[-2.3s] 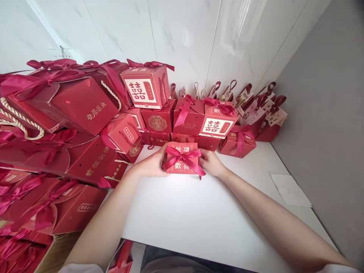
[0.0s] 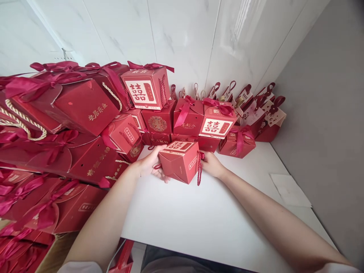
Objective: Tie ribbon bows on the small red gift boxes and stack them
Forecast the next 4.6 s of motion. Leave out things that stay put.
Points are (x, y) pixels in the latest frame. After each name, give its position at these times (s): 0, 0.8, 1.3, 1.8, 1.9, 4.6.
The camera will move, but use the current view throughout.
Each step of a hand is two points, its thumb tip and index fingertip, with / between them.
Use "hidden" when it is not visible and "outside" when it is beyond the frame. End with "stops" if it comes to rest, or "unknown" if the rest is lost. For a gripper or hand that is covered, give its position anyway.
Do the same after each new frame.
small red gift box with ribbon bow and cord handle: (180, 161) (180, 161) (181, 162) (183, 179) (182, 183) hidden
left hand: (167, 145)/(174, 170) (168, 146)/(170, 175) (168, 147)/(175, 175) (166, 184)/(183, 163) (164, 186)/(183, 163) unknown

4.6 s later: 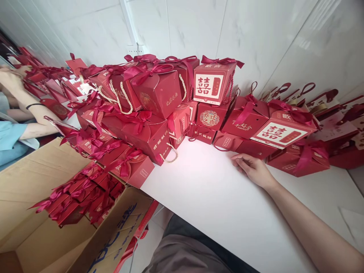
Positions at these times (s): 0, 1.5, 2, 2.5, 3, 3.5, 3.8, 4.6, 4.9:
small red gift box with ribbon bow: (298, 159) (295, 161) (233, 159) (229, 159) (232, 159) (226, 161) stops
right hand: (236, 159)/(232, 160) (307, 175)/(308, 150) (256, 168)/(252, 137) (253, 162)/(258, 170) (265, 168)/(258, 170) (268, 174)/(263, 181) (271, 192)/(266, 196) (234, 188)/(222, 175) (247, 205)/(225, 181)

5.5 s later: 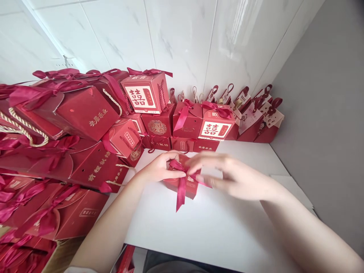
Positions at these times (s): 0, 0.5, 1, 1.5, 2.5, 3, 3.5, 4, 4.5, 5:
small red gift box with ribbon bow: (182, 177) (183, 178) (183, 178) (183, 179) (186, 174) (190, 171) (189, 166) (192, 166) stops
left hand: (187, 175)/(177, 169) (187, 177)/(174, 170) (187, 178)/(174, 170) (187, 178)/(175, 171) (182, 162)/(177, 150) (187, 178)/(176, 194) (184, 175)/(180, 181) (178, 172)/(172, 176) stops
right hand: (201, 178)/(188, 180) (196, 160)/(193, 164) (196, 163)/(200, 168) (199, 158)/(198, 166) (198, 168)/(202, 172) (199, 165)/(210, 171) (200, 160)/(208, 166) (202, 156)/(211, 161) (201, 157)/(211, 162) (202, 155)/(210, 164)

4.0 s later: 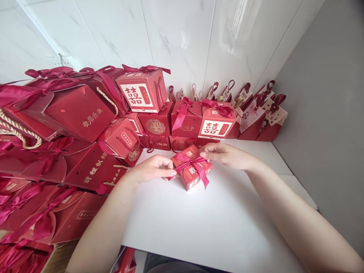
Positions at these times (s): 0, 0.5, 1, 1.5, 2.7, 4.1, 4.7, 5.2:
small red gift box with ribbon bow: (191, 167) (191, 168) (191, 168) (191, 168) (191, 168) (187, 172) stops
left hand: (177, 173)/(171, 177) (176, 172)/(170, 179) (178, 172)/(171, 178) (174, 173)/(168, 177) (178, 178)/(167, 180) (178, 157)/(174, 162) (178, 154)/(174, 156) (178, 188)/(183, 148)
right hand: (201, 156)/(211, 161) (201, 158)/(210, 163) (202, 156)/(210, 165) (200, 155)/(205, 165) (199, 150)/(198, 159) (199, 161)/(208, 163) (200, 157)/(205, 160) (201, 165)/(195, 159)

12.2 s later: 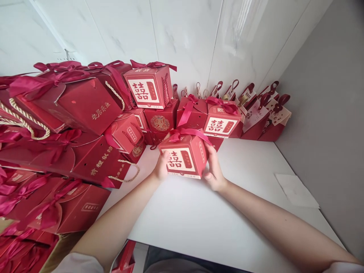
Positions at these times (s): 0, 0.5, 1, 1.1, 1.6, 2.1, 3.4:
small red gift box with ribbon bow: (184, 155) (189, 154) (188, 155) (188, 155) (188, 155) (185, 164) (180, 169)
right hand: (202, 179)/(205, 142) (204, 162)/(202, 141) (202, 158)/(200, 142) (202, 158)/(200, 142) (201, 159)/(200, 142) (212, 174)/(204, 157) (199, 179)/(195, 185)

